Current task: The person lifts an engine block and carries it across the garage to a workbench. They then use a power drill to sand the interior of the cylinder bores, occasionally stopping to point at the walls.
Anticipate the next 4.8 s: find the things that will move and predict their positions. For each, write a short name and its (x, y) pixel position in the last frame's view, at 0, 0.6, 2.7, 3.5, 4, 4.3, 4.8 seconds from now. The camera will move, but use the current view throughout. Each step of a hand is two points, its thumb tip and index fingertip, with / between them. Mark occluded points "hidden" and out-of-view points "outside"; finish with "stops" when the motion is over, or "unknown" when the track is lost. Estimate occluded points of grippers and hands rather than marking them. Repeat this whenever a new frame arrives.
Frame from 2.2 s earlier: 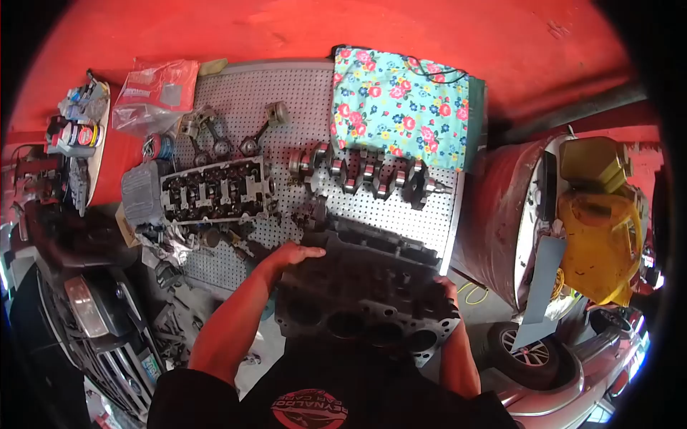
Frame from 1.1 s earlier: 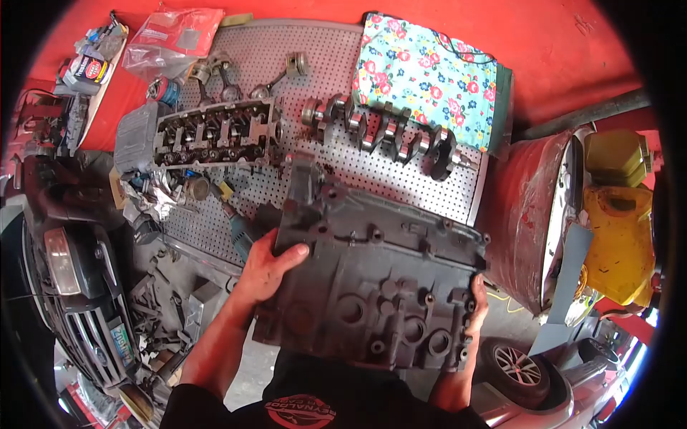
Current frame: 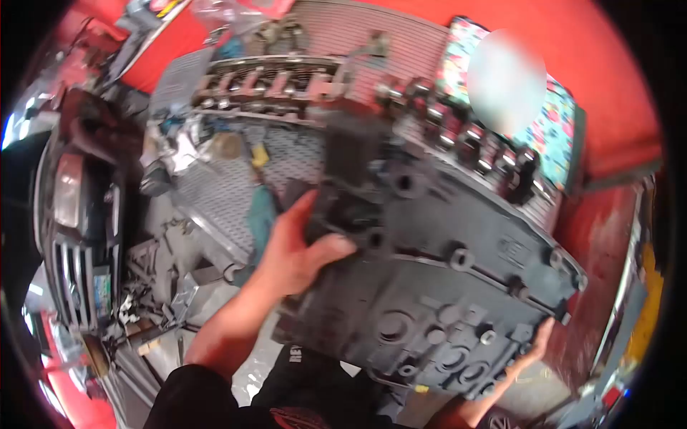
dark grey engine block: (429, 279) (434, 275) (435, 306) stops
left hand: (354, 243)/(346, 199) (342, 256)/(325, 187) (163, 293)/(166, 290) outside outside/(582, 426) (594, 393)/(594, 384) (591, 393)/(587, 396)
right hand: (549, 323)/(544, 303) (556, 311)/(548, 294) outside outside outside unknown

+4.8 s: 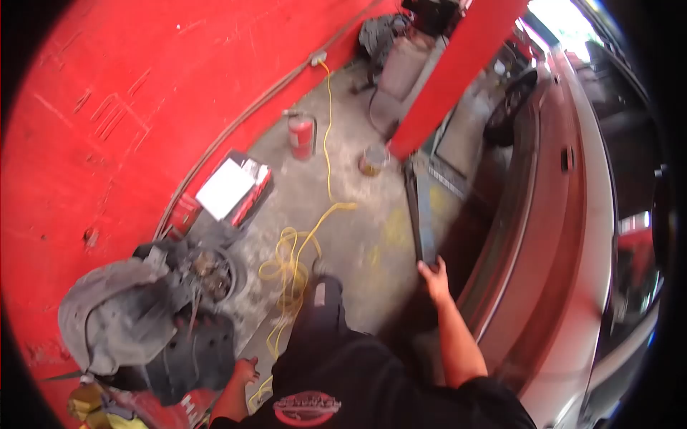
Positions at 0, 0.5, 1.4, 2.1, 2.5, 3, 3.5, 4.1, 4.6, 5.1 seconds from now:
clear round container with grey lid: (372, 161) (372, 161) (348, 182) (249, 427) outside outside outside outside outside outside
left hand: (255, 364)/(254, 374) (359, 147)/(349, 159) (350, 176)/(335, 191) outside outside outside outside outside outside outside
right hand: (420, 265)/(439, 256) (411, 158)/(412, 168) (360, 161)/(361, 165) outside/(227, 417) outside outside outside outside outside outside

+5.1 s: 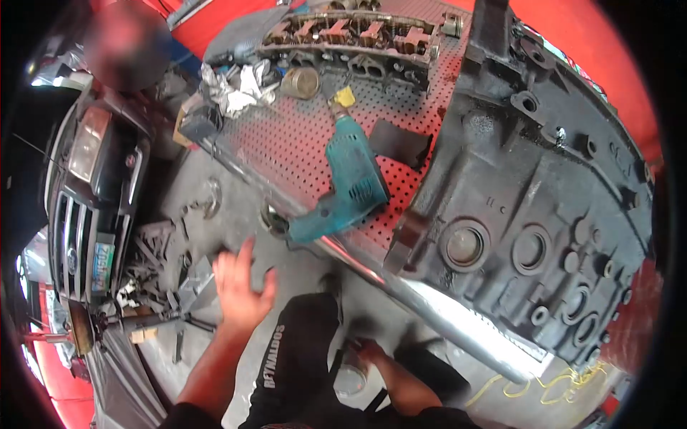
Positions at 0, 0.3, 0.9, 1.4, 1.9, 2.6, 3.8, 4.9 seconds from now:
teal power drill with sanding attachment: (352, 180) (350, 175) (343, 176) (329, 179) (307, 335) (397, 341) (409, 329) (420, 325)
left hand: (270, 272)/(250, 240) (351, 228)/(321, 169) (359, 217)/(330, 173) (299, 228)/(292, 208) (292, 373)/(277, 375) (373, 366)/(377, 357) (383, 355)/(384, 350) (388, 348)/(385, 346)
right hand: (350, 344)/(351, 340) (343, 360)/(347, 363) (359, 353)/(365, 353) (370, 339)/(381, 324) (423, 390)/(433, 350) (400, 385)/(403, 350) (414, 383)/(404, 339) (417, 380)/(407, 330)

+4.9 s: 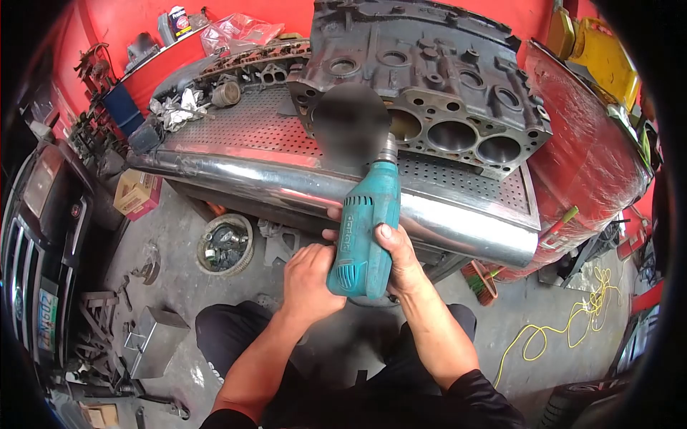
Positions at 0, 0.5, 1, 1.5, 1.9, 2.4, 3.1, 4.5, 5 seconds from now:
teal power drill with sanding attachment: (367, 227) (364, 242) (369, 226) (378, 202) (373, 217) (363, 246) (373, 207) (388, 175) (385, 179)
left hand: (345, 274)/(337, 261) (344, 286)/(335, 275) (340, 273)/(333, 257) (355, 248)/(345, 235) (342, 264)/(336, 254) (344, 290)/(325, 279) (352, 252)/(343, 235) (351, 215)/(349, 199) (348, 222)/(344, 205)
right hand: (382, 226)/(346, 204) (381, 240)/(345, 216) (375, 235)/(351, 220) (380, 266)/(359, 205) (360, 294)/(352, 216) (346, 327)/(340, 248) (358, 273)/(361, 209) (381, 215)/(372, 186) (381, 224)/(367, 202)

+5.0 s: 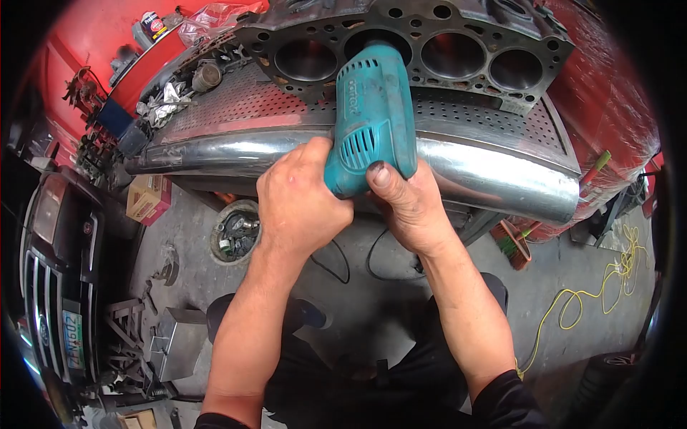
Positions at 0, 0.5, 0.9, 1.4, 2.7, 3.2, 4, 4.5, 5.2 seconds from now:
teal power drill with sanding attachment: (372, 116) (366, 162) (365, 204) (361, 188) (367, 170) (354, 202) (360, 198) (361, 166) (360, 178)
left hand: (338, 181)/(329, 159) (335, 230)/(323, 209) (330, 267)/(321, 247) (335, 260)/(322, 231) (338, 237)/(326, 213) (327, 269)/(316, 239) (332, 263)/(321, 237) (331, 234)/(320, 210) (335, 246)/(323, 222)
right hand: (367, 170)/(353, 149) (345, 251)/(347, 195) (331, 299)/(338, 223) (330, 282)/(345, 209) (339, 255)/(350, 188) (322, 295)/(339, 219) (328, 292)/(346, 217) (328, 252)/(347, 184) (327, 263)/(343, 200)

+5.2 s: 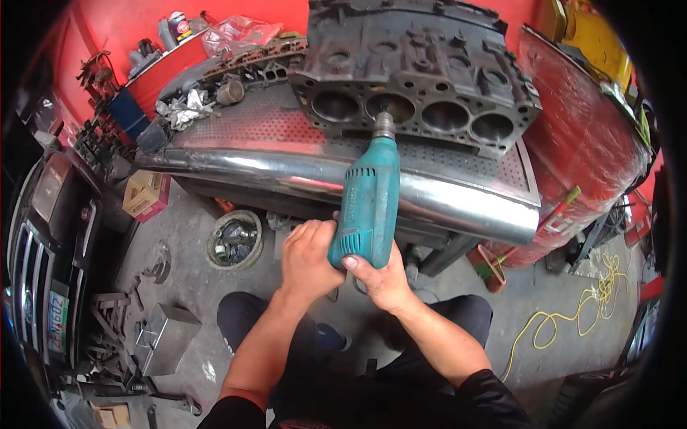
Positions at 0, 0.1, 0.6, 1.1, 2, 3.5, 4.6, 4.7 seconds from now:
teal power drill with sanding attachment: (368, 202) (369, 197) (372, 178) (362, 191) (359, 203) (374, 163) (371, 169) (368, 177)
left hand: (343, 250)/(337, 231) (343, 244)/(337, 224) (348, 226)/(342, 207) (340, 239)/(334, 221) (338, 248)/(332, 228) (348, 208)/(339, 190) (340, 212)/(335, 195) (339, 219)/(333, 201)
right hand: (342, 259)/(354, 216) (344, 251)/(354, 209) (347, 230)/(361, 188) (331, 250)/(355, 200) (327, 265)/(350, 212) (354, 199)/(359, 179) (351, 211)/(352, 185) (348, 223)/(353, 195)

